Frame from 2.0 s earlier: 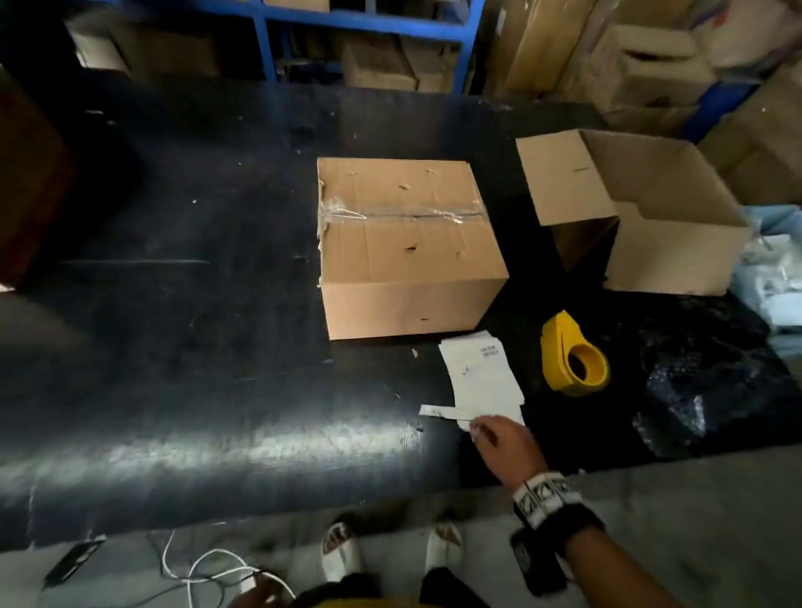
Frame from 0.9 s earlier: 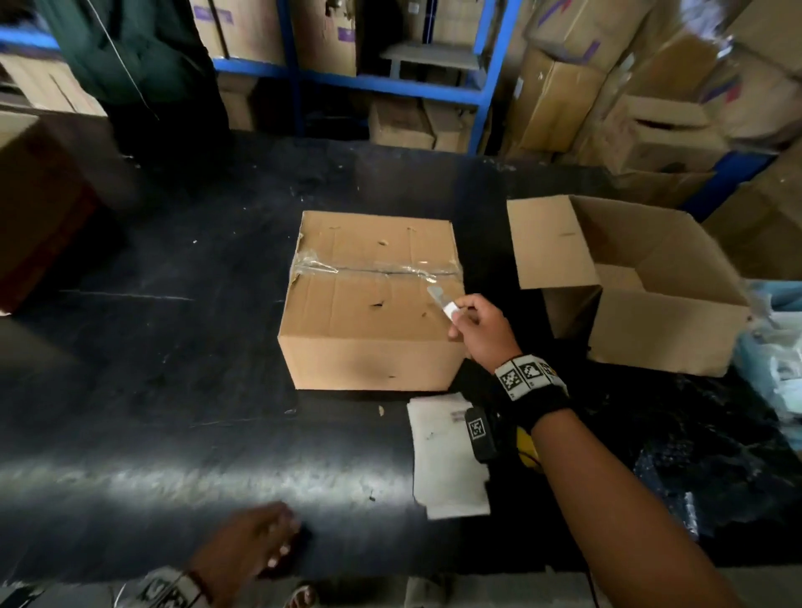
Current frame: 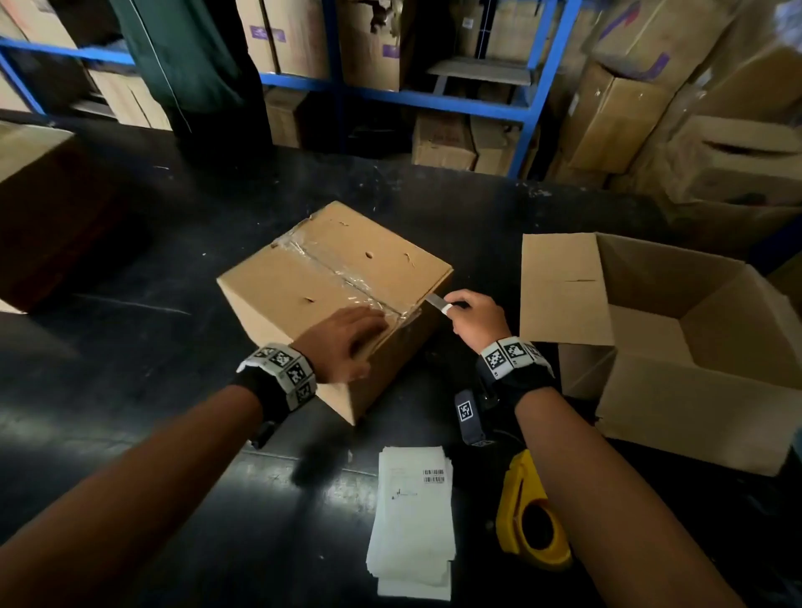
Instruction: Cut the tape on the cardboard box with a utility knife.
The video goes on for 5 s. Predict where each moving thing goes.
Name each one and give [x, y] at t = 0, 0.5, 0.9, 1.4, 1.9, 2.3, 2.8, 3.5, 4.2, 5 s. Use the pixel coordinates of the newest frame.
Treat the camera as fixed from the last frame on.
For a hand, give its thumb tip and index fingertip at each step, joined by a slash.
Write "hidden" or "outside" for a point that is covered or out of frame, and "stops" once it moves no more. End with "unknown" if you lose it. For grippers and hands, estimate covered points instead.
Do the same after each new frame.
utility knife blade with white grip: [444, 306] [418, 311] [414, 314] [400, 325] [387, 336] [412, 307] [394, 294] [390, 287] [419, 286] [430, 323]
cardboard box with clear tape and white label: [336, 301] [330, 297] [330, 296] [332, 296] [332, 296] [334, 299] [328, 324] [344, 322] [372, 299] [388, 283]
left hand: [370, 370]/[387, 319] [366, 337]/[376, 304] [368, 337]/[375, 304] [366, 339]/[371, 307] [366, 338]/[363, 326] [305, 342]/[306, 291] [312, 382]/[318, 327] [317, 381]/[328, 338] [382, 350]/[361, 324] [376, 315]/[376, 302]
right hand: [450, 306]/[441, 299] [426, 311]/[418, 311] [419, 313]/[413, 308] [406, 325]/[398, 322] [394, 335]/[386, 335] [424, 307]/[415, 308] [402, 298]/[396, 293] [396, 289]/[397, 292] [422, 287]/[420, 292] [440, 325]/[428, 318]

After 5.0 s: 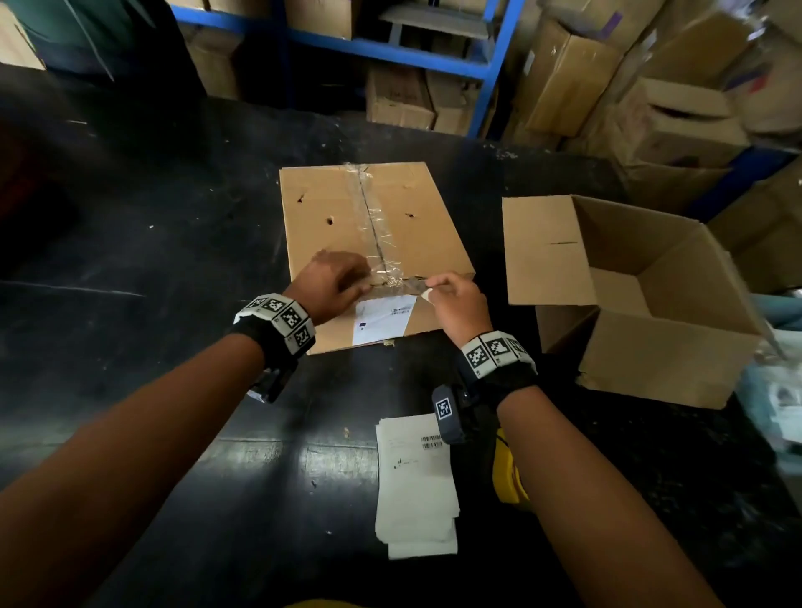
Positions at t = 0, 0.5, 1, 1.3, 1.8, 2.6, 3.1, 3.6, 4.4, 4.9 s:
utility knife blade with white grip: [426, 293] [417, 296] [409, 291] [403, 293] [396, 294] [379, 298] [406, 281] [378, 219] [349, 205] [350, 207]
cardboard box with clear tape and white label: [373, 253] [372, 254] [368, 252] [367, 252] [368, 252] [370, 252] [371, 252] [353, 297] stops
left hand: [370, 287]/[366, 274] [363, 284]/[357, 285] [360, 279]/[358, 276] [359, 277]/[357, 272] [358, 277]/[356, 275] [360, 279]/[357, 280] [353, 288]/[346, 254] [333, 324]/[328, 308] [340, 237]/[340, 209] [340, 236]/[340, 208]
right hand: [437, 294]/[424, 288] [425, 298]/[414, 290] [416, 291]/[410, 283] [414, 289]/[410, 282] [406, 289]/[405, 285] [380, 298]/[376, 293] [412, 283]/[406, 278] [380, 220]/[384, 235] [355, 204]/[353, 205] [355, 206]/[355, 207]

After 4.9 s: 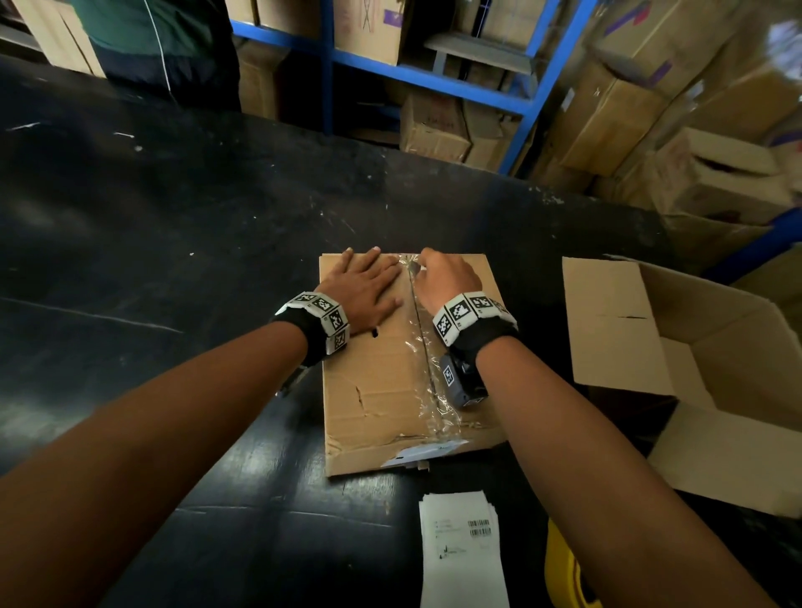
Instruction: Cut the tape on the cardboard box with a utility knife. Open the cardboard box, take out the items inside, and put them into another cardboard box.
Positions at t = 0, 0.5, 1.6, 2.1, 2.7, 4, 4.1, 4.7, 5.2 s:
utility knife blade with white grip: [416, 266] [412, 272] [420, 307] [429, 327] [430, 374] [479, 453] [471, 477] [353, 551] [360, 548]
cardboard box with clear tape and white label: [414, 360] [413, 360] [415, 361] [413, 373] [415, 378] [427, 395] [431, 402] [432, 408] [407, 402]
left hand: [403, 296]/[402, 262] [397, 293]/[399, 263] [398, 293]/[400, 263] [401, 362]/[398, 311] [407, 362]/[402, 316] [395, 402]/[391, 366] [389, 420]/[387, 384] [379, 472]/[372, 409] [352, 474]/[366, 403]
right hand: [423, 267]/[420, 265] [417, 276]/[413, 274] [424, 312]/[424, 319] [433, 334]/[431, 336] [435, 385]/[435, 391] [497, 476]/[488, 476] [490, 496]/[487, 505] [382, 546]/[375, 573] [446, 377]/[434, 380]

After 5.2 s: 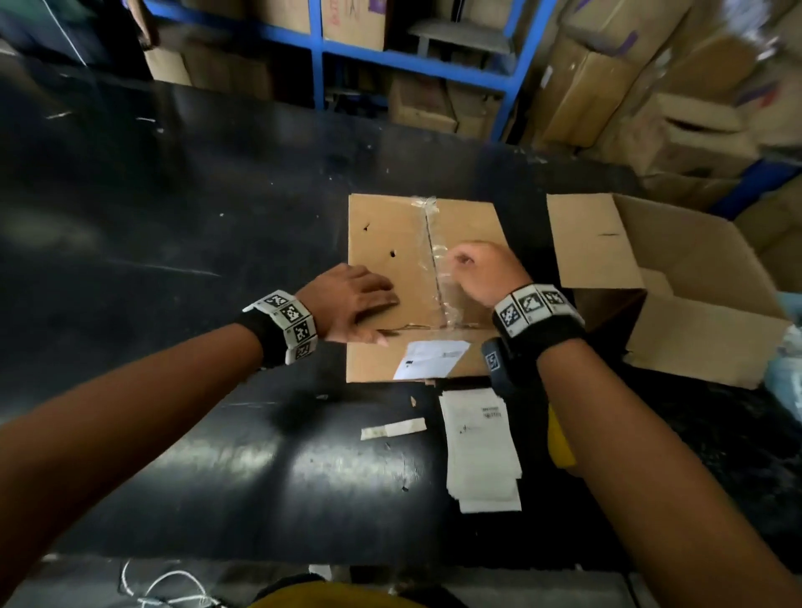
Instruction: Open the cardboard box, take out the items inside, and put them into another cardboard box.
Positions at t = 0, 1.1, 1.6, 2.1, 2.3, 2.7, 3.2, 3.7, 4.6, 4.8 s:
cardboard box with clear tape and white label: [426, 287] [394, 274] [402, 272] [404, 271] [409, 270] [416, 279] [403, 298] [402, 302] [406, 284] [403, 281]
left hand: [388, 340]/[392, 298] [397, 310]/[387, 253] [387, 249]/[373, 238] [380, 209]/[378, 203] [378, 216]/[385, 210] [389, 294]/[389, 287] [367, 295]/[366, 287] [377, 281]/[387, 263] [418, 263]/[413, 259] [416, 231]/[398, 229]
right hand: [456, 262]/[446, 269] [430, 263]/[432, 228] [432, 274]/[438, 243] [443, 253]/[449, 211] [462, 221]/[455, 209] [479, 277]/[477, 288] [469, 305]/[453, 299] [450, 240]/[433, 223] [454, 225]/[454, 182] [457, 238]/[450, 205]

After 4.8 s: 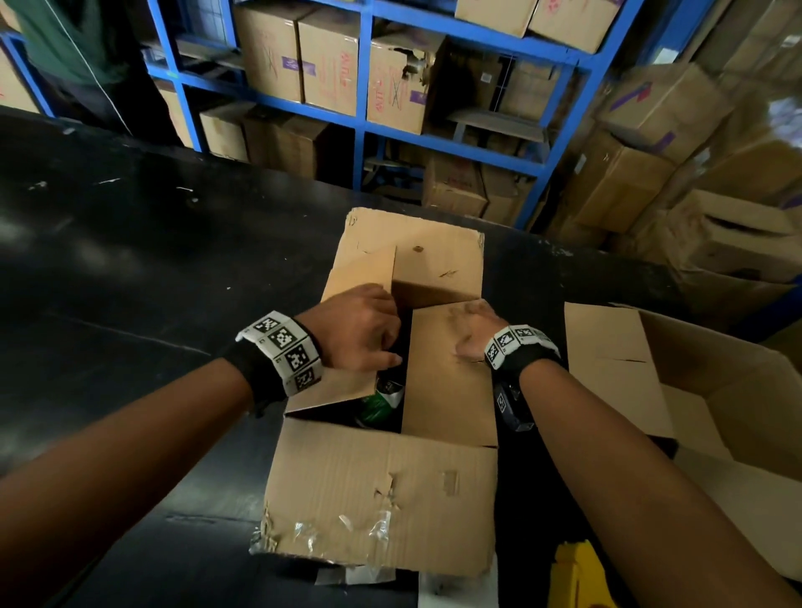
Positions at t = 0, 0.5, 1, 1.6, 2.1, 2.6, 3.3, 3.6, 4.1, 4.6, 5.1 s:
green and white pouch: [383, 402] [383, 402] [383, 402] [383, 402] [383, 402] [383, 402] [380, 401] [385, 382] [385, 387] [392, 352] [396, 350]
white pouch with green trim: hidden hidden hidden [456, 372] [456, 372] [436, 363] [427, 363] [421, 353] [415, 359] [425, 334] [459, 334]
left hand: [398, 359]/[381, 349] [268, 324]/[301, 309] [306, 417]/[297, 356] [370, 457]/[368, 428] [406, 368]/[404, 324] [402, 385]/[405, 352] [390, 378]/[395, 369] [383, 361]/[383, 354] [363, 401]/[375, 362] [398, 367]/[381, 339] [395, 363]/[393, 330]
right hand: [456, 350]/[454, 310] [432, 406]/[399, 396] [425, 376]/[427, 353] [553, 417]/[557, 389] [475, 369]/[481, 341] [421, 366]/[438, 347] [434, 355]/[440, 354] [426, 367]/[429, 351] [409, 378]/[414, 350] [417, 343]/[428, 337] [453, 342]/[460, 326]

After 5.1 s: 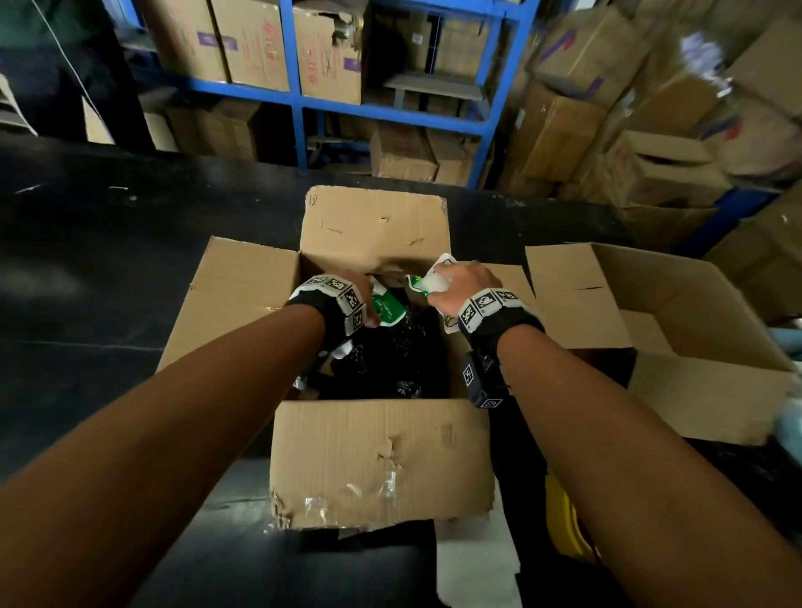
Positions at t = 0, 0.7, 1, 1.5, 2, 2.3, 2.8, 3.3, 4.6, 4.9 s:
green and white pouch: [380, 310] [402, 326] [396, 322] [532, 282] [699, 267] [647, 287] [602, 309] [614, 314] stops
white pouch with green trim: [436, 286] [504, 290] [500, 285] [606, 270] [719, 280] [676, 302] [648, 318] [670, 321] stops
black bubble wrap sheet: hidden hidden hidden hidden [673, 495] [673, 495] [673, 495] [673, 495] [680, 515] [683, 520]
left hand: [379, 324]/[372, 295] [417, 309]/[380, 305] [415, 293]/[379, 292] [536, 281]/[508, 238] [697, 268]/[659, 237] [643, 294]/[611, 277] [605, 321]/[573, 300] [689, 254]/[666, 250] [746, 583]/[698, 500] [740, 567]/[703, 508]
right hand: [432, 294]/[435, 279] [496, 300]/[489, 268] [493, 296]/[486, 279] [587, 278]/[586, 251] [706, 283]/[700, 273] [664, 300]/[648, 289] [637, 317]/[641, 308] [704, 267]/[694, 263] [747, 544]/[723, 469] [763, 541]/[744, 506]

